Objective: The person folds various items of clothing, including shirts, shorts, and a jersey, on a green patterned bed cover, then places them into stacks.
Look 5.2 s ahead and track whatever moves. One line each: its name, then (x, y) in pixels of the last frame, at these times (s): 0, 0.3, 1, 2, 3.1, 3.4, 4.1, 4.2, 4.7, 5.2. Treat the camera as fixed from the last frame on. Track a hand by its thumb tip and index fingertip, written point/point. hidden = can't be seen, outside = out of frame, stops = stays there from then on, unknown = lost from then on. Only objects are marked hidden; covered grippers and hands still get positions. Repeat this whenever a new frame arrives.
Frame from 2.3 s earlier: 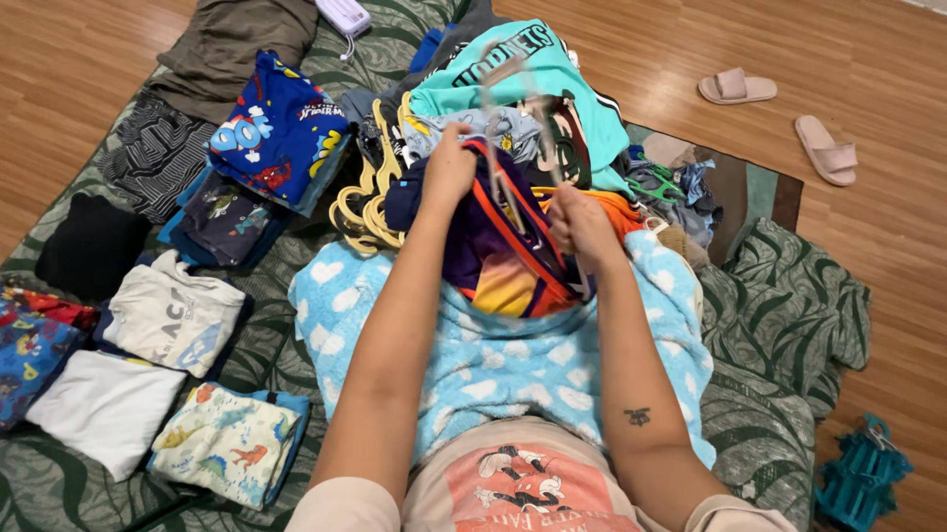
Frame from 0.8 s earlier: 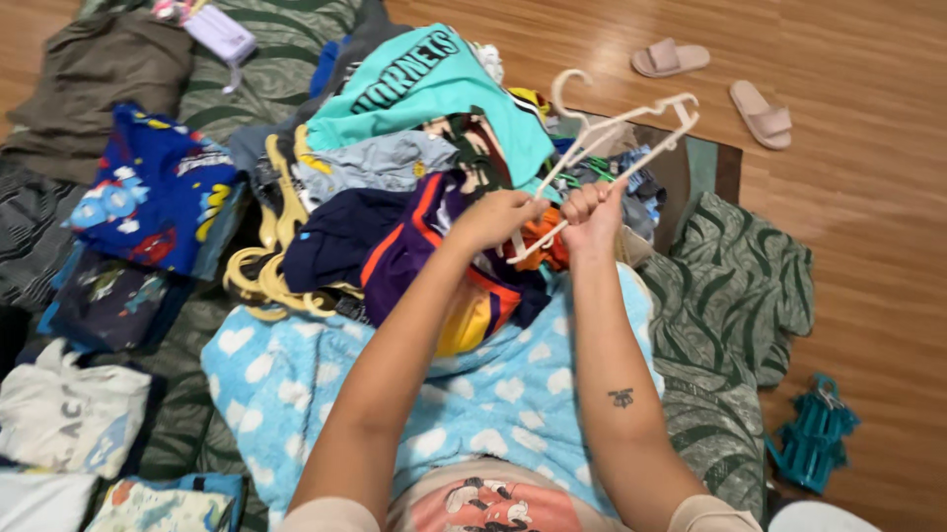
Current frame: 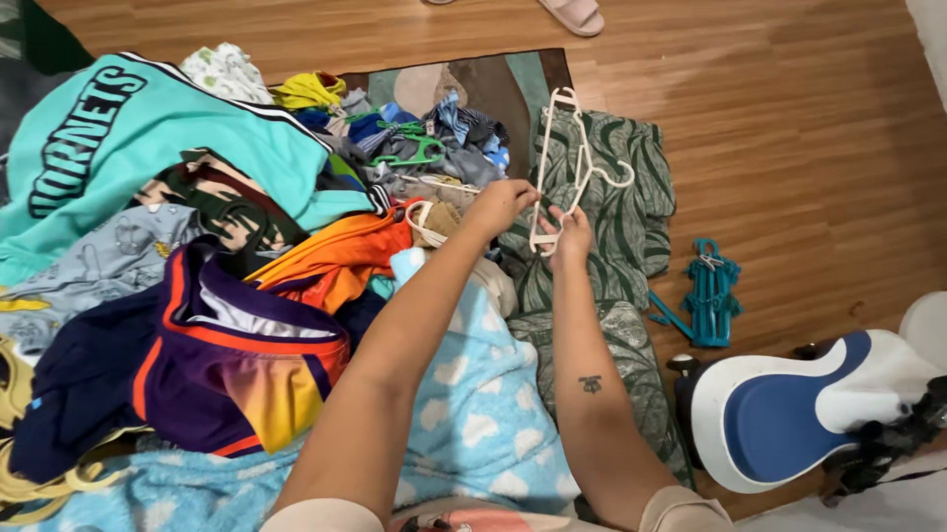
orange, yellow and purple basketball jersey: (252, 347) (252, 347) (252, 347) (176, 325) (29, 309) (15, 300) outside (5, 310) (24, 291) outside
left hand: (535, 195)/(533, 193) (540, 198)/(541, 200) (329, 227)/(332, 218) outside/(34, 272) outside outside outside outside outside outside
right hand: (566, 215)/(569, 203) (609, 231)/(611, 224) (352, 207)/(343, 207) (260, 320)/(245, 280) outside outside outside outside (35, 217)/(1, 179) (155, 155)/(149, 137)

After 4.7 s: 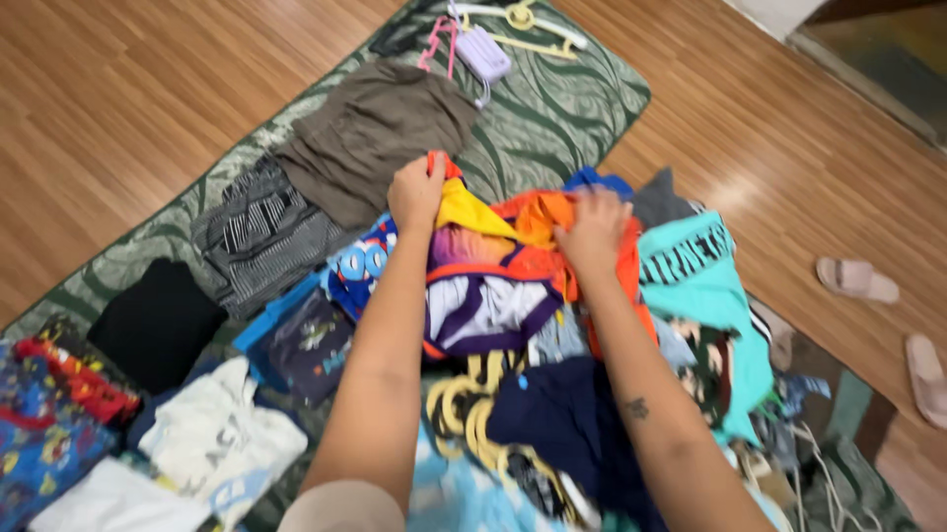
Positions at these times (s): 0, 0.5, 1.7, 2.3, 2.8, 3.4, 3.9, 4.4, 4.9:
orange, yellow and purple basketball jersey: (511, 263) (542, 268) (577, 370) (588, 390) (608, 402) (624, 391) (635, 379) (597, 383) (623, 390)
left hand: (438, 156)/(433, 168) (369, 196)/(387, 192) (425, 361)/(435, 364) (432, 375)/(442, 366) (460, 374)/(469, 360) (503, 249)/(507, 252) (511, 293)/(506, 297) (511, 310)/(501, 305) (503, 278)/(513, 270)
right hand: (554, 228)/(572, 200) (717, 311)/(729, 301) (750, 458)/(736, 456) (786, 497)/(747, 478) (814, 490)/(786, 459) (818, 402)/(796, 389) (803, 427)/(782, 414) (714, 424)/(691, 426) (822, 423)/(800, 422)

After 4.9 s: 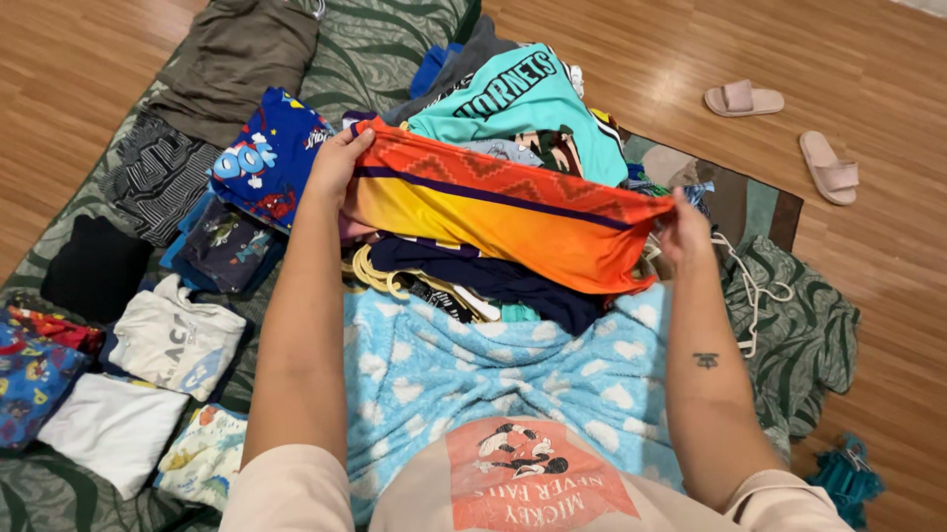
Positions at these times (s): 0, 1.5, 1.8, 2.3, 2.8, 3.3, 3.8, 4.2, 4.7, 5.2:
orange, yellow and purple basketball jersey: (511, 210) (472, 160) (459, 162) (493, 174) (464, 182) (458, 193) (492, 173) (586, 170) (589, 188) (568, 215)
left hand: (370, 131)/(380, 126) (325, 12)/(329, 16) (245, 28)/(255, 37) (332, 93)/(328, 98) (524, 172)/(511, 166) (533, 197)/(517, 187) (494, 156)/(488, 154) (464, 163)/(458, 157) (409, 165)/(412, 156) (431, 141)/(450, 124)
right hand: (675, 189)/(661, 196) (614, 246)/(619, 240) (643, 211)/(639, 209) (657, 184)/(664, 182) (544, 191)/(540, 176) (534, 180)/(535, 167) (629, 135)/(633, 101) (779, 152)/(794, 142) (778, 193)/(791, 187) (772, 177)/(787, 169)

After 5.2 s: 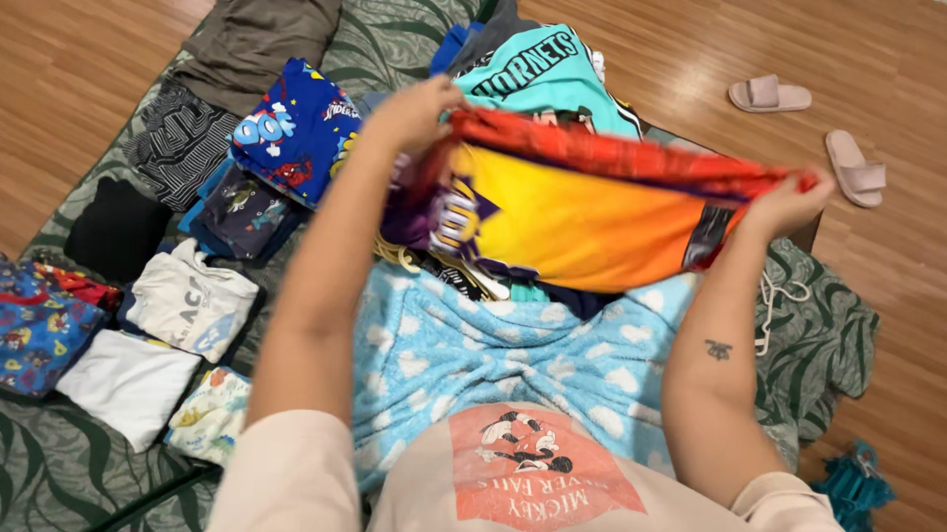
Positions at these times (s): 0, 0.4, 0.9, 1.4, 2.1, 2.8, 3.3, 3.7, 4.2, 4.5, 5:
orange, yellow and purple basketball jersey: (577, 207) (527, 215) (523, 210) (520, 210) (509, 204) (527, 214) (528, 212) (530, 203) (507, 196) stops
left hand: (442, 128)/(462, 111) (417, 202)/(409, 193) (357, 201)/(361, 187) (401, 155)/(399, 144) (383, 205)/(377, 172) (381, 189)/(384, 183) (394, 193)/(402, 195) (395, 184)/(395, 178) (364, 116)/(352, 98) (363, 104)/(348, 77) (391, 196)/(395, 182)
right hand: (788, 174)/(803, 166) (580, 167)/(576, 160) (510, 150)/(505, 136) (530, 151)/(523, 137) (538, 144)/(534, 134) (544, 172)/(520, 150) (550, 159)/(544, 137) (542, 149)/(536, 129) (549, 149)/(547, 128) (536, 141)/(532, 111) (536, 133)/(535, 117)

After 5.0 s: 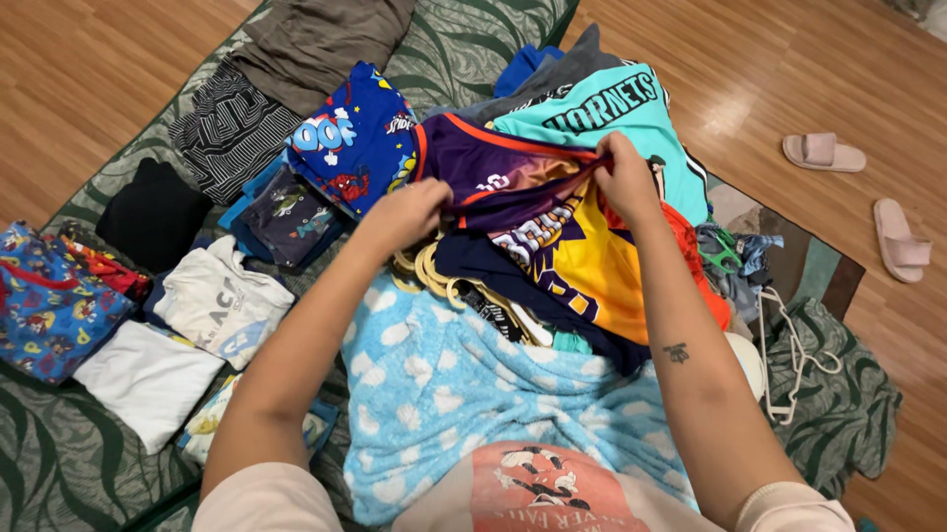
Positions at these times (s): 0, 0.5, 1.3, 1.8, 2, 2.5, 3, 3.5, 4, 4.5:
orange, yellow and purple basketball jersey: (562, 229) (561, 220) (558, 239) (559, 231) (561, 233) (559, 227) (570, 233) (609, 233) (645, 218) (753, 252)
left hand: (442, 213)/(449, 198) (412, 103)/(422, 86) (560, 171)/(570, 162) (561, 151)/(573, 146) (574, 168)/(584, 158) (581, 143)/(576, 129) (576, 156)/(590, 129) (494, 191)/(481, 177) (567, 193)/(613, 198) (749, 152)/(757, 175)
right hand: (600, 166)/(603, 149) (605, 160)/(610, 147) (594, 222)/(600, 209) (659, 270)/(662, 264) (688, 262)/(686, 259) (688, 209)/(694, 194) (588, 174)/(593, 158) (683, 189)/(668, 180) (753, 193)/(724, 176) (911, 266)/(869, 242)

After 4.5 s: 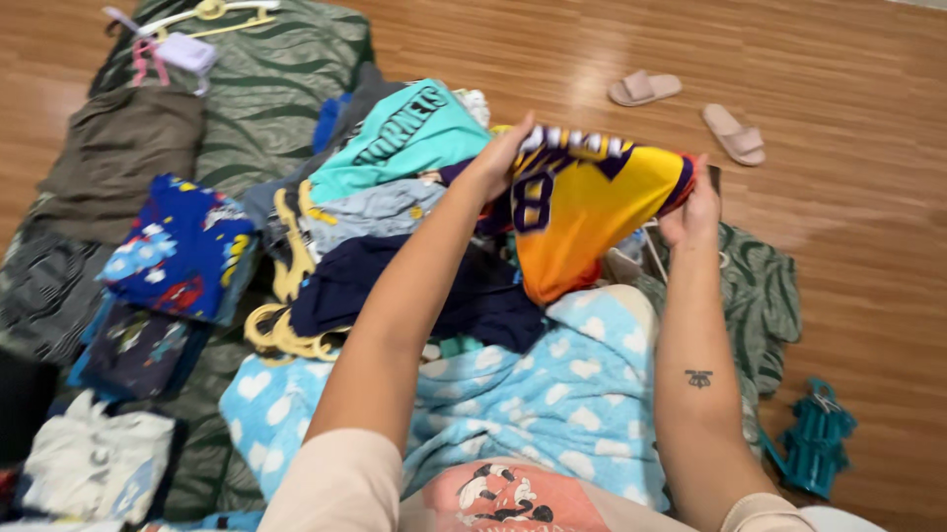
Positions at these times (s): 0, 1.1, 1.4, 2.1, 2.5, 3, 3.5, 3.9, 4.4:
orange, yellow and purple basketball jersey: (584, 199) (628, 202) (620, 204) (562, 80) (412, 224) (383, 271) (384, 282) (382, 277) (379, 275)
left hand: (532, 119)/(554, 134) (563, 126)/(572, 149) (573, 137)/(580, 145) (473, 25)/(468, 36) (320, 232)/(322, 245) (270, 283)/(264, 277) (354, 250)/(335, 232) (317, 261)/(300, 264) (272, 287)/(267, 297)
right hand: (706, 156)/(668, 150) (729, 183)/(710, 175) (696, 181)/(685, 176) (619, 144)/(637, 111) (445, 306)/(440, 294) (458, 330)/(452, 330) (448, 197)/(465, 184) (434, 175)/(437, 162) (431, 159)/(443, 140)

